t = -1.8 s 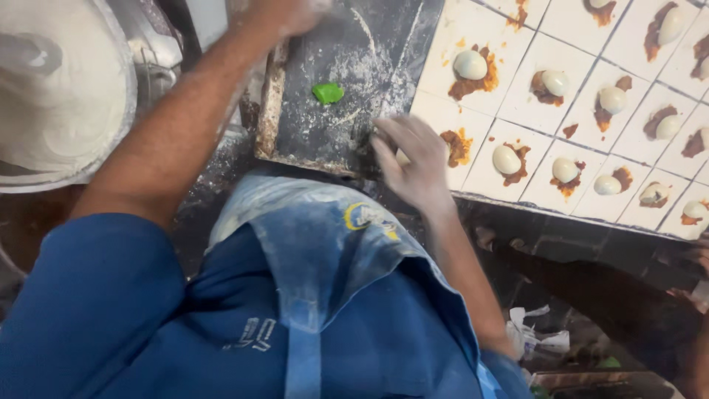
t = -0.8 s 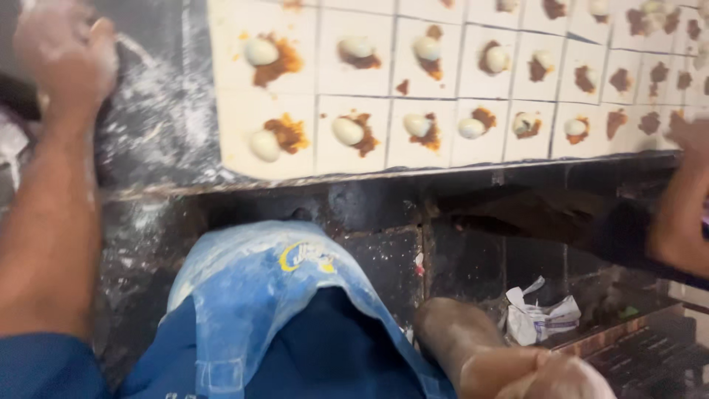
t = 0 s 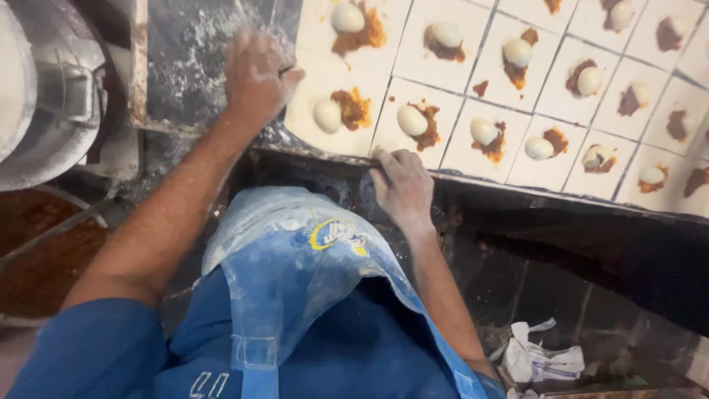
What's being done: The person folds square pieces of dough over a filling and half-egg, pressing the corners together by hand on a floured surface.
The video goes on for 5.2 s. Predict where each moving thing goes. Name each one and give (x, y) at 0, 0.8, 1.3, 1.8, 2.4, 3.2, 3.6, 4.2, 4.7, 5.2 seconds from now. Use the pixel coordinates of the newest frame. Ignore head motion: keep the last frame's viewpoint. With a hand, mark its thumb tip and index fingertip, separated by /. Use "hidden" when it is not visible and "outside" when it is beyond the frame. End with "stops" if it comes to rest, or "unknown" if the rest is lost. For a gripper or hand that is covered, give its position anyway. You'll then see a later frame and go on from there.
dough square with egg and filling: (335, 111) (334, 106) (335, 106) (350, 104) (346, 108) (327, 103) (342, 98) (345, 91) (329, 86) (312, 106)
left hand: (298, 78)/(289, 67) (306, 136)/(311, 47) (314, 103)/(308, 35) (330, 114)/(339, 92) (332, 111)/(330, 84) (288, 139)/(289, 132) (330, 130)/(333, 120) (342, 93)/(324, 79) (333, 80)/(326, 77) (318, 103)/(298, 62)
right hand: (374, 174)/(379, 153) (353, 143)/(357, 138) (362, 153)/(363, 145) (359, 136)/(361, 126) (353, 125)/(355, 116) (344, 109)/(341, 95) (346, 115)/(343, 105) (391, 82)/(391, 77) (334, 123)/(328, 98) (376, 113)/(374, 94)

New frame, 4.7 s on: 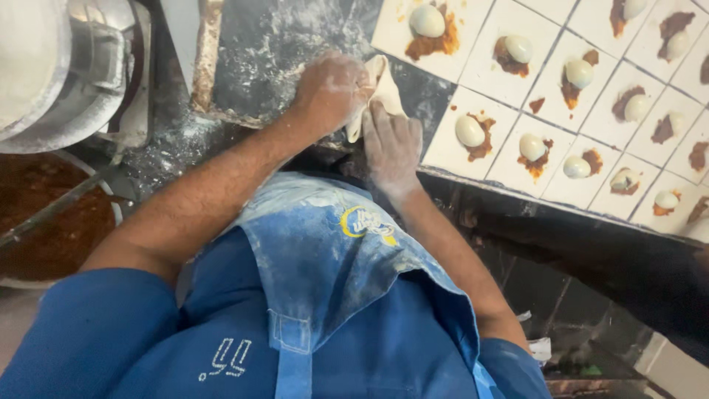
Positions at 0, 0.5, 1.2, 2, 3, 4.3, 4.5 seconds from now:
dough square with egg and filling: (374, 94) (360, 113) outside outside stops
dough square with egg and filling: (428, 25) (428, 25) (396, 93) (389, 119) (387, 109) (377, 105) (375, 101)
left hand: (370, 86)/(363, 82) (356, 108)/(343, 67) outside (347, 60)/(347, 48) (374, 111)/(379, 102) (367, 95)/(355, 88) (362, 92)/(357, 88)
right hand: (369, 129)/(369, 106) (414, 124)/(415, 106) (369, 154)/(375, 158) (392, 174)/(396, 172) (379, 114)/(386, 99) (368, 106)/(372, 106) (399, 96)/(400, 89)

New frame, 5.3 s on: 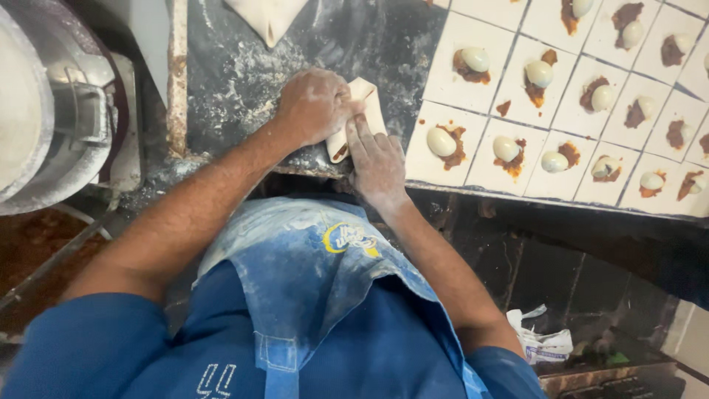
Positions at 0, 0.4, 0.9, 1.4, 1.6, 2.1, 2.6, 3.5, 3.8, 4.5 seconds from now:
dough square with egg and filling: (357, 117) (363, 123) (340, 124) (327, 113) (325, 120) (314, 58) (268, 24) stops
dough square with egg and filling: (444, 143) (444, 143) (444, 143) (444, 143) (444, 143) (444, 143) (441, 154) (410, 153) (408, 145) (393, 131)
left hand: (354, 104)/(344, 98) (342, 103)/(343, 96) (333, 109)/(332, 98) (322, 113)/(316, 89) (316, 116)/(307, 75) (311, 82)/(308, 74) (382, 120)/(386, 103) (344, 165)/(358, 159) (390, 138)/(389, 124) (370, 121)/(358, 115)
right hand: (361, 161)/(354, 122) (390, 154)/(392, 142) (358, 122)/(362, 121) (382, 151)/(368, 129) (435, 183)/(434, 173) (412, 198)/(418, 187) (410, 169)/(413, 169) (390, 130)/(392, 125) (404, 125)/(404, 118) (380, 174)/(373, 145)

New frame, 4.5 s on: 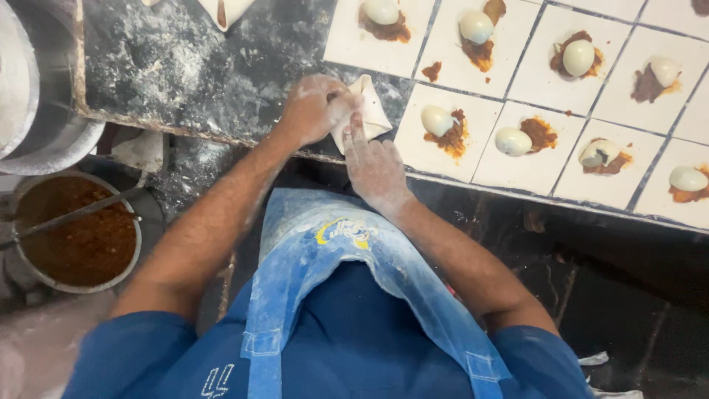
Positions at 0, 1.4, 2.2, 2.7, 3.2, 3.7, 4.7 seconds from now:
dough square with egg and filling: (361, 111) hidden outside stops
left hand: (350, 110)/(339, 105) outside outside outside (272, 32)/(263, 38) outside outside
right hand: (359, 160)/(348, 129) (380, 100)/(378, 86) outside outside outside outside (316, 24)/outside

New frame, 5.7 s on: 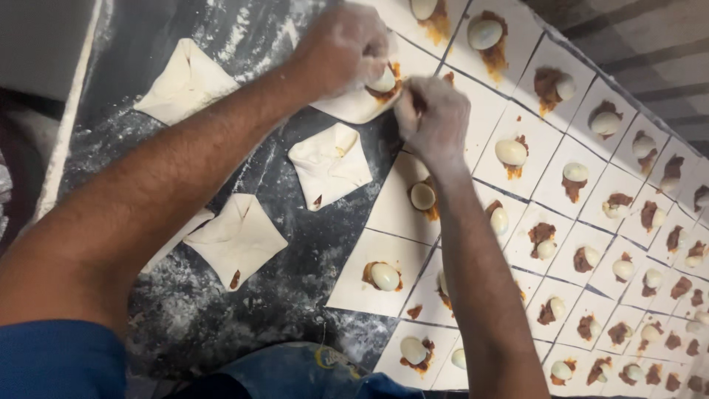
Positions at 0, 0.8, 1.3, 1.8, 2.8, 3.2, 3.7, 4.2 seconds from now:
dough square with egg and filling: (368, 86) (377, 103) (369, 87) (356, 89) (366, 111) (366, 111) hidden hidden
dough square with egg and filling: (421, 14) (421, 14) (421, 14) (421, 14) (383, 41) (386, 277) (395, 343) (386, 314)
left hand: (370, 66)/(369, 57) (385, 101)/(388, 85) (379, 78)/(361, 53) (365, 85)/(358, 57) (410, 29)/(417, 9) (340, 246)/(350, 233) (344, 263)/(359, 251) (327, 250)/(333, 239)
right hand: (405, 91)/(406, 91) (397, 92)/(394, 89) (416, 73)/(420, 72) (379, 131)/(364, 99) (430, 77)/(434, 77) (400, 287)/(404, 283) (389, 357)/(391, 351) (366, 308)/(376, 294)

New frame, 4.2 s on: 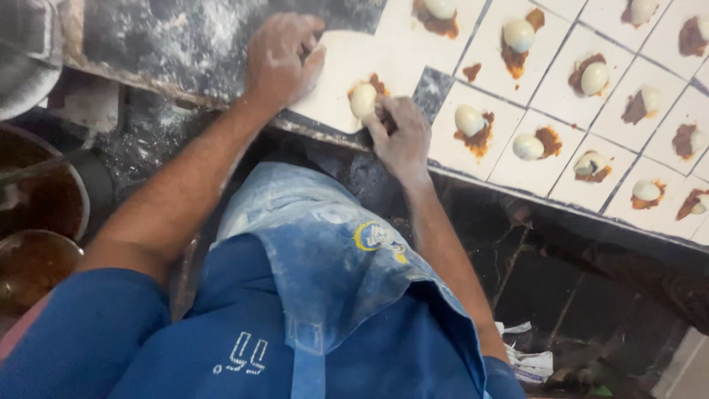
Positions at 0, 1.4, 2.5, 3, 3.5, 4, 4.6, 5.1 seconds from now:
dough square with egg and filling: (357, 86) (345, 87) (339, 101) (359, 98) (362, 99) (351, 91) (334, 68) hidden
left hand: (317, 56)/(316, 37) (353, 82)/(358, 66) (351, 117)/(353, 108) (354, 92)/(334, 82) (358, 83)/(343, 75) (361, 73)/(344, 70) (340, 81)/(328, 33) outside
right hand: (369, 117)/(378, 100) (360, 89)/(368, 86) (357, 98)/(360, 94) (405, 93)/(413, 79) (409, 96)/(411, 96) (343, 140)/(342, 99) (417, 127)/(418, 106) (425, 116)/(421, 100)

